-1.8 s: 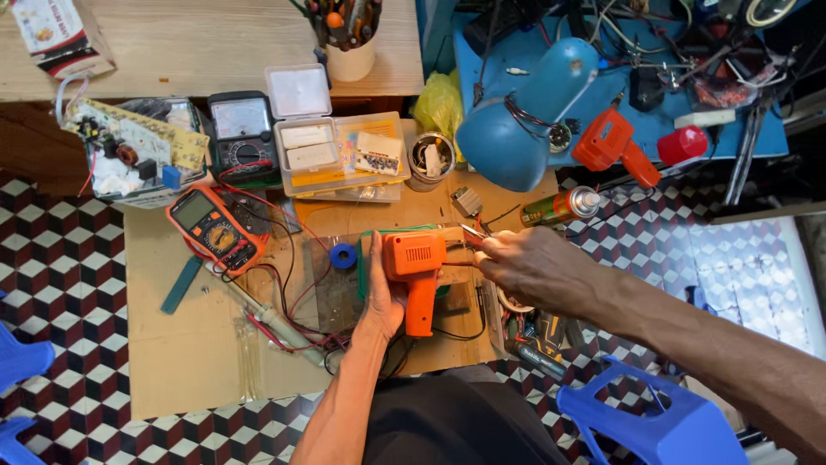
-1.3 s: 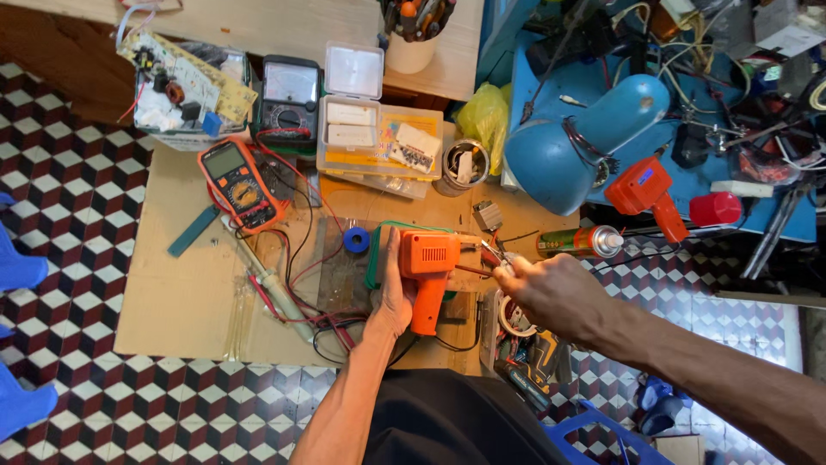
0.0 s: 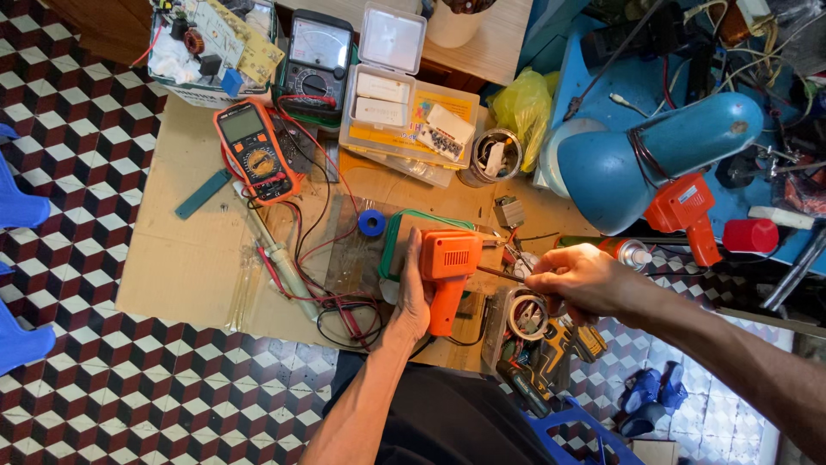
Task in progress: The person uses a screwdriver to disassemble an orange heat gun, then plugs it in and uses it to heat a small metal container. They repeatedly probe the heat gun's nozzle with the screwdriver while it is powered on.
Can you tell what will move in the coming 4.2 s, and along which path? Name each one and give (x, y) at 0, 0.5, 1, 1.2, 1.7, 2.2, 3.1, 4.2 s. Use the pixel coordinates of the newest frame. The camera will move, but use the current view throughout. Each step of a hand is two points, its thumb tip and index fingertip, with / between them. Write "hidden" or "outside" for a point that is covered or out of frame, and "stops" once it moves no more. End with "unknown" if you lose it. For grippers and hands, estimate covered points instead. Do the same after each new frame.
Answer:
orange heat gun: (450, 262) (449, 261) (448, 261) (449, 262) (451, 256) (444, 244) stops
blue-handled screwdriver: (520, 279) (520, 277) (518, 276) (519, 278) (525, 283) (518, 275) (485, 332) (467, 328)
left hand: (408, 236)/(450, 238) (407, 235)/(453, 238) (408, 236)/(454, 238) (408, 236)/(453, 238) (414, 232)/(457, 238) (435, 279)/(447, 288) (440, 310)/(438, 302) (440, 307)/(438, 301)
right hand: (532, 282)/(541, 295) (529, 289)/(520, 271) (521, 279)/(527, 281) (527, 277)/(531, 289) (535, 280)/(547, 294) (531, 278)/(528, 284) (497, 359)/(493, 335) (475, 347)/(481, 335)

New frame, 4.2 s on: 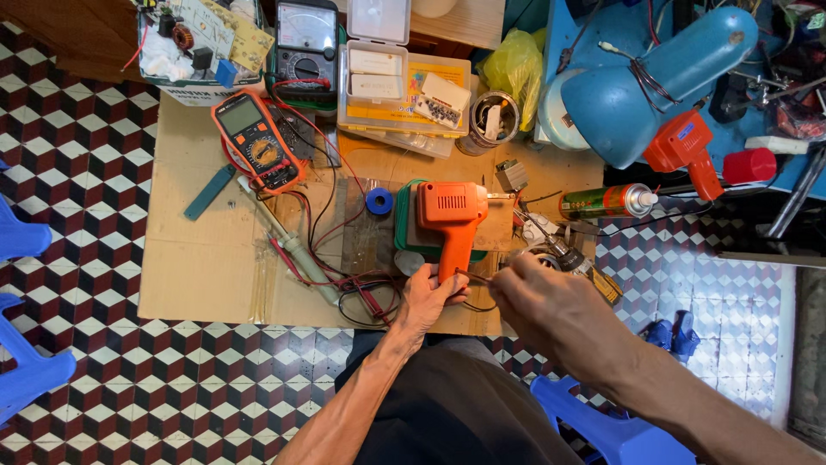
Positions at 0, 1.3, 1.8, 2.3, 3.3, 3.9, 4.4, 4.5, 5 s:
orange heat gun: (450, 213) (453, 209) (452, 217) (485, 234) outside outside outside outside outside
blue-handled screwdriver: (494, 284) (498, 272) (559, 283) (552, 291) (540, 308) stops
left hand: (458, 274)/(454, 270) (463, 270)/(456, 266) (470, 265)/(469, 272) (501, 298)/(492, 272) (588, 384)/(592, 373) (657, 428)/(655, 455) outside outside outside
right hand: (505, 301)/(509, 289) (496, 274)/(501, 276) (563, 284)/(560, 290) (503, 294)/(532, 259) (557, 458)/(574, 435) outside unknown

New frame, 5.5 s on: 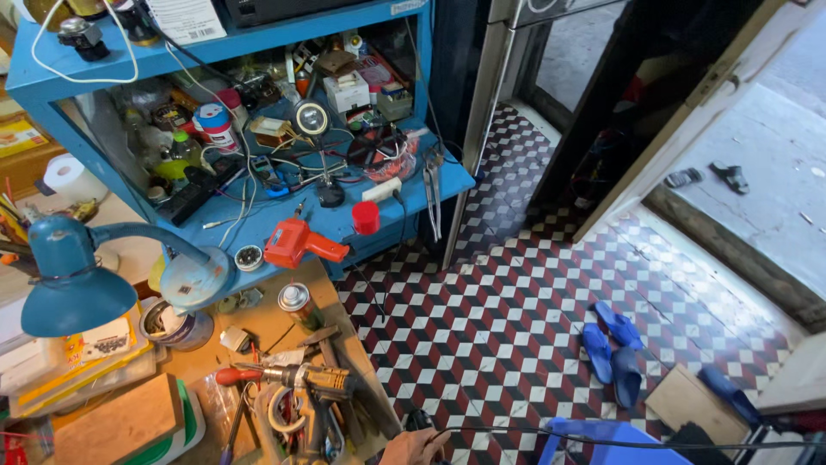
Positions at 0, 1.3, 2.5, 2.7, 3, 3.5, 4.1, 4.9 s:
orange heat gun: hidden (481, 181) (461, 144) (453, 169) (432, 174) (456, 158) (469, 166) (423, 171)
white power strip: (382, 191) (382, 191) (395, 212) (402, 219) (394, 201) (396, 199) (400, 199) (397, 216)
left hand: (442, 435)/(435, 440) (470, 194)/(452, 196) (392, 221)/(383, 222) (400, 223)/(388, 227) (395, 206)/(383, 202) (373, 203)/(361, 194) (402, 207)/(388, 210) (392, 214)/(374, 227)
right hand: (658, 364)/(648, 344) (465, 204)/(456, 199) (446, 166)/(441, 167) (445, 188)/(440, 188) (429, 193)/(417, 187) (446, 180)/(441, 180) (462, 189)/(454, 187) (416, 190)/(408, 196)

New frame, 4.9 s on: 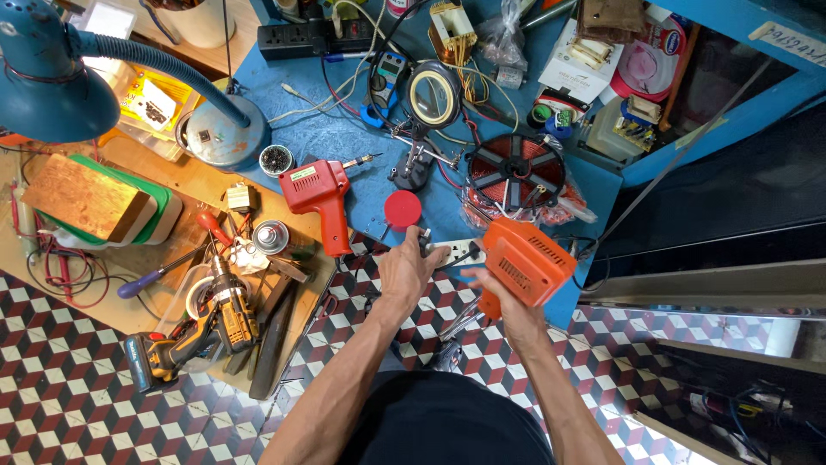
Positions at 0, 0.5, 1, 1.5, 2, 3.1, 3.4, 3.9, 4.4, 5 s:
orange heat gun: (524, 264) (514, 253) (525, 253) (525, 249) (560, 325) (351, 401) (168, 375) (23, 337) (48, 322) (116, 395)
white power strip: (454, 253) (447, 261) (458, 259) (466, 256) (464, 251) (393, 246) stops
left hand: (447, 250)/(420, 235) (420, 270)/(410, 260) (452, 258)/(446, 253) (452, 252)/(444, 248) (452, 246)/(450, 239) (213, 413)/(218, 396) outside (53, 453)/(69, 444) (44, 362)/(62, 355) (90, 241)/(100, 215)
right hand: (483, 273)/(477, 261) (477, 265)/(474, 245) (485, 263)/(480, 246) (487, 261)/(483, 242) (515, 328)/(509, 322) (324, 426)/(334, 409) (128, 409)/(146, 396) outside/(20, 346) (24, 314)/(48, 311) (102, 350)/(145, 352)

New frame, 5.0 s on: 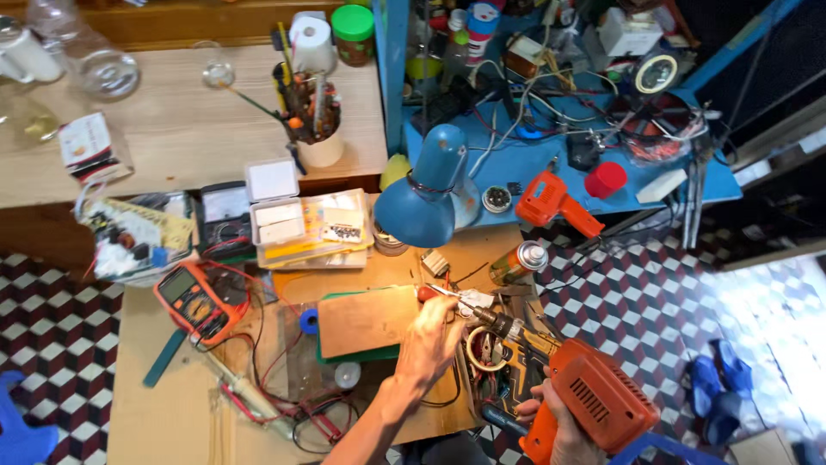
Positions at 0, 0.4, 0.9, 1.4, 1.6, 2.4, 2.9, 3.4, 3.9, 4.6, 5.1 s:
orange heat gun: (596, 397) (595, 387) (603, 371) (466, 357) (461, 355) (447, 371) (433, 377) (456, 374) (461, 366) stops
small round metal tin: (496, 199) (496, 199) (496, 204) (376, 299) (378, 300) (377, 301) (376, 300) (374, 300) (369, 302) stops
left hand: (459, 325)/(451, 302) (505, 217)/(497, 180) (497, 239)/(484, 209) (393, 325)/(380, 289) (395, 331)/(378, 283) (392, 332)/(381, 295) stops
right hand: (549, 384)/(555, 374) (552, 352)/(560, 348) (562, 363)/(572, 353) (432, 361)/(434, 361) (426, 359)/(431, 355) (418, 386)/(427, 353) (419, 380)/(413, 363) (419, 382)/(439, 356) (428, 368)/(424, 364) (435, 369)/(424, 370) (435, 371)/(425, 371)

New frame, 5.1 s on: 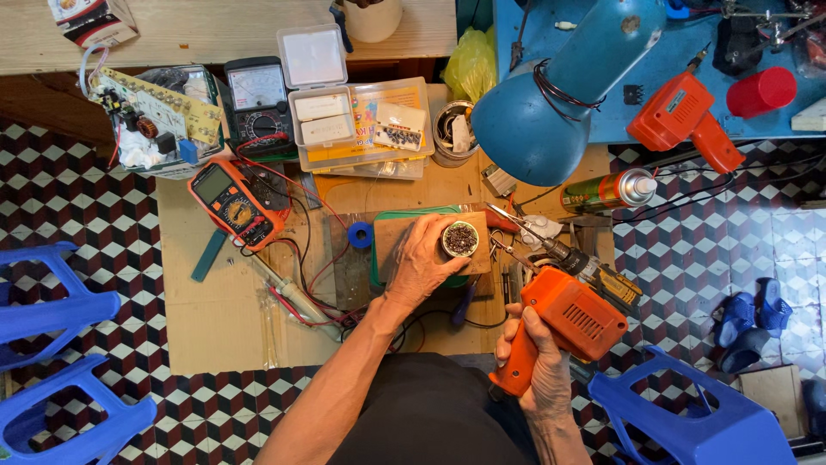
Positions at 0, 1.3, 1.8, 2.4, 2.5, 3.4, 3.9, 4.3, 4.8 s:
orange heat gun: (569, 318) (539, 297) (535, 300) (525, 301) (527, 301) (528, 309) stops
right hand: (531, 318)/(514, 311) (495, 303)/(501, 291) (493, 315)/(515, 288) (493, 309)/(502, 284) (494, 308)/(503, 283) (486, 328)/(508, 296) (489, 321)/(511, 293) (488, 322)/(512, 294) (485, 326)/(517, 297)

